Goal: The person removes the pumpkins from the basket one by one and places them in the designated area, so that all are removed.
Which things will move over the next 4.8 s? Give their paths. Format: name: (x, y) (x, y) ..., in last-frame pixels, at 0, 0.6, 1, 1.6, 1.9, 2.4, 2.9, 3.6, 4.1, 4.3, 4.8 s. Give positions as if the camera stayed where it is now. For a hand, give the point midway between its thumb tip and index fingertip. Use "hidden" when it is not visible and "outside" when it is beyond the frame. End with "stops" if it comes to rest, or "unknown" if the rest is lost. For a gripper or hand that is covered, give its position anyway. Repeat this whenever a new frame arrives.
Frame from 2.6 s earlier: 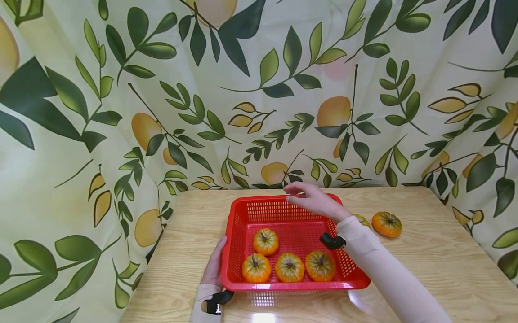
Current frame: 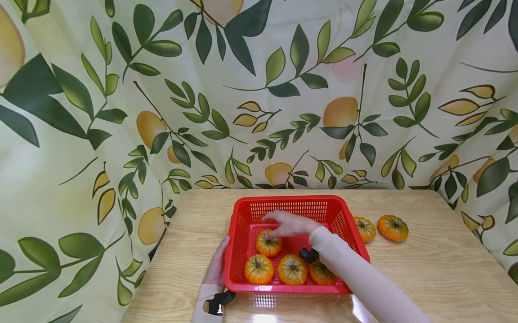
small orange pumpkin: (269, 243) (269, 243) (269, 243) (267, 244) (267, 244) (268, 245) (267, 246) (272, 241) (276, 240) (278, 238) (284, 235)
right hand: (265, 232) (263, 241) (263, 245) (263, 246) (263, 246) (262, 247) (264, 249) (268, 244) (272, 243) (274, 241) (281, 238)

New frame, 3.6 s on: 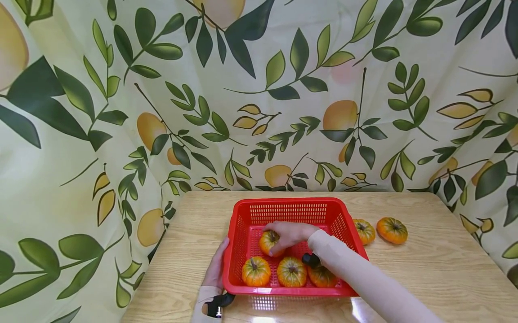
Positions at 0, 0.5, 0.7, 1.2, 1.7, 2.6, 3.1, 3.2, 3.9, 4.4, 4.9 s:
small orange pumpkin: (271, 243) (275, 242) (278, 240) (284, 237) (295, 233) (319, 218) (326, 218) (327, 217) (345, 209) (357, 207) (366, 209)
right hand: (267, 246) (271, 245) (273, 243) (281, 240) (292, 236) (316, 220) (323, 219) (324, 218) (342, 209) (354, 208) (363, 209)

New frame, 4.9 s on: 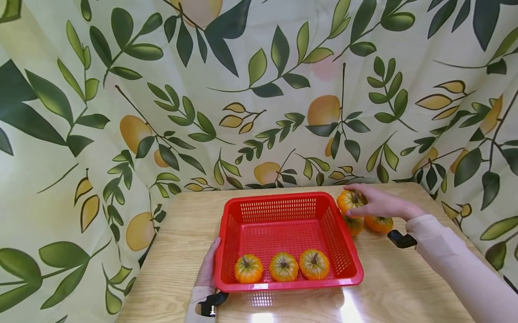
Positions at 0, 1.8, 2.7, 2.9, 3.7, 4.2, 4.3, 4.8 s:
small orange pumpkin: (351, 202) (373, 198) (380, 198) (382, 198) (389, 199) (393, 199) (395, 199) (403, 200)
right hand: (349, 202) (372, 196) (379, 196) (381, 196) (389, 196) (393, 195) (396, 195) (406, 196)

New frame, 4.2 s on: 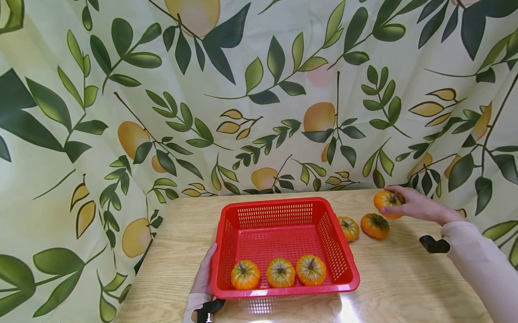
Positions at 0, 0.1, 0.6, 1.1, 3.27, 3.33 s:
small orange pumpkin: (388, 204) (390, 204) (398, 205) (402, 208) (404, 222) (404, 222)
right hand: (388, 200) (391, 200) (401, 200) (403, 202) (406, 217) (406, 217)

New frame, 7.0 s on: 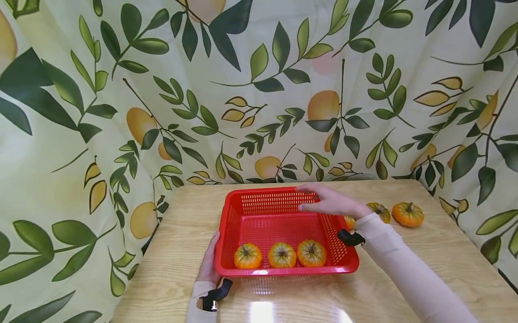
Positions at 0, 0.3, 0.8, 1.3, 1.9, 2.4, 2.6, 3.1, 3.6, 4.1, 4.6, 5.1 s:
small yellow-orange pumpkin: (282, 256) (282, 256) (282, 256) (282, 256) (282, 256) (282, 256) (282, 256) (281, 256) (279, 253) (276, 248) (273, 241) (275, 237)
right hand: (301, 200) (292, 209) (280, 224) (277, 240) (274, 249) (275, 254) (279, 258) (280, 259) (277, 254) (274, 248) (272, 240) (269, 235)

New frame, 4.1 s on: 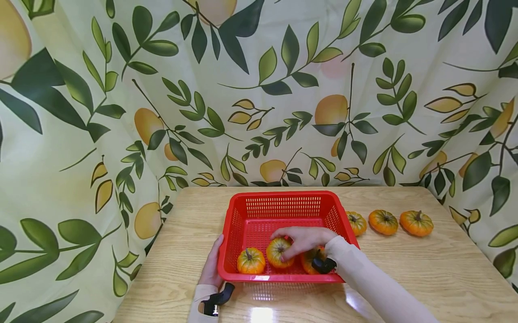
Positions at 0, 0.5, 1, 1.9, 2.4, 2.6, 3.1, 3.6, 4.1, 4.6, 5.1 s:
small yellow-orange pumpkin: (280, 253) (278, 246) (280, 242) (283, 234) (294, 230) (300, 228) (311, 226) (323, 224) (340, 221) (357, 221) (369, 224)
right hand: (278, 252) (276, 245) (274, 240) (277, 232) (288, 227) (295, 225) (307, 223) (320, 220) (338, 215) (355, 213) (368, 216)

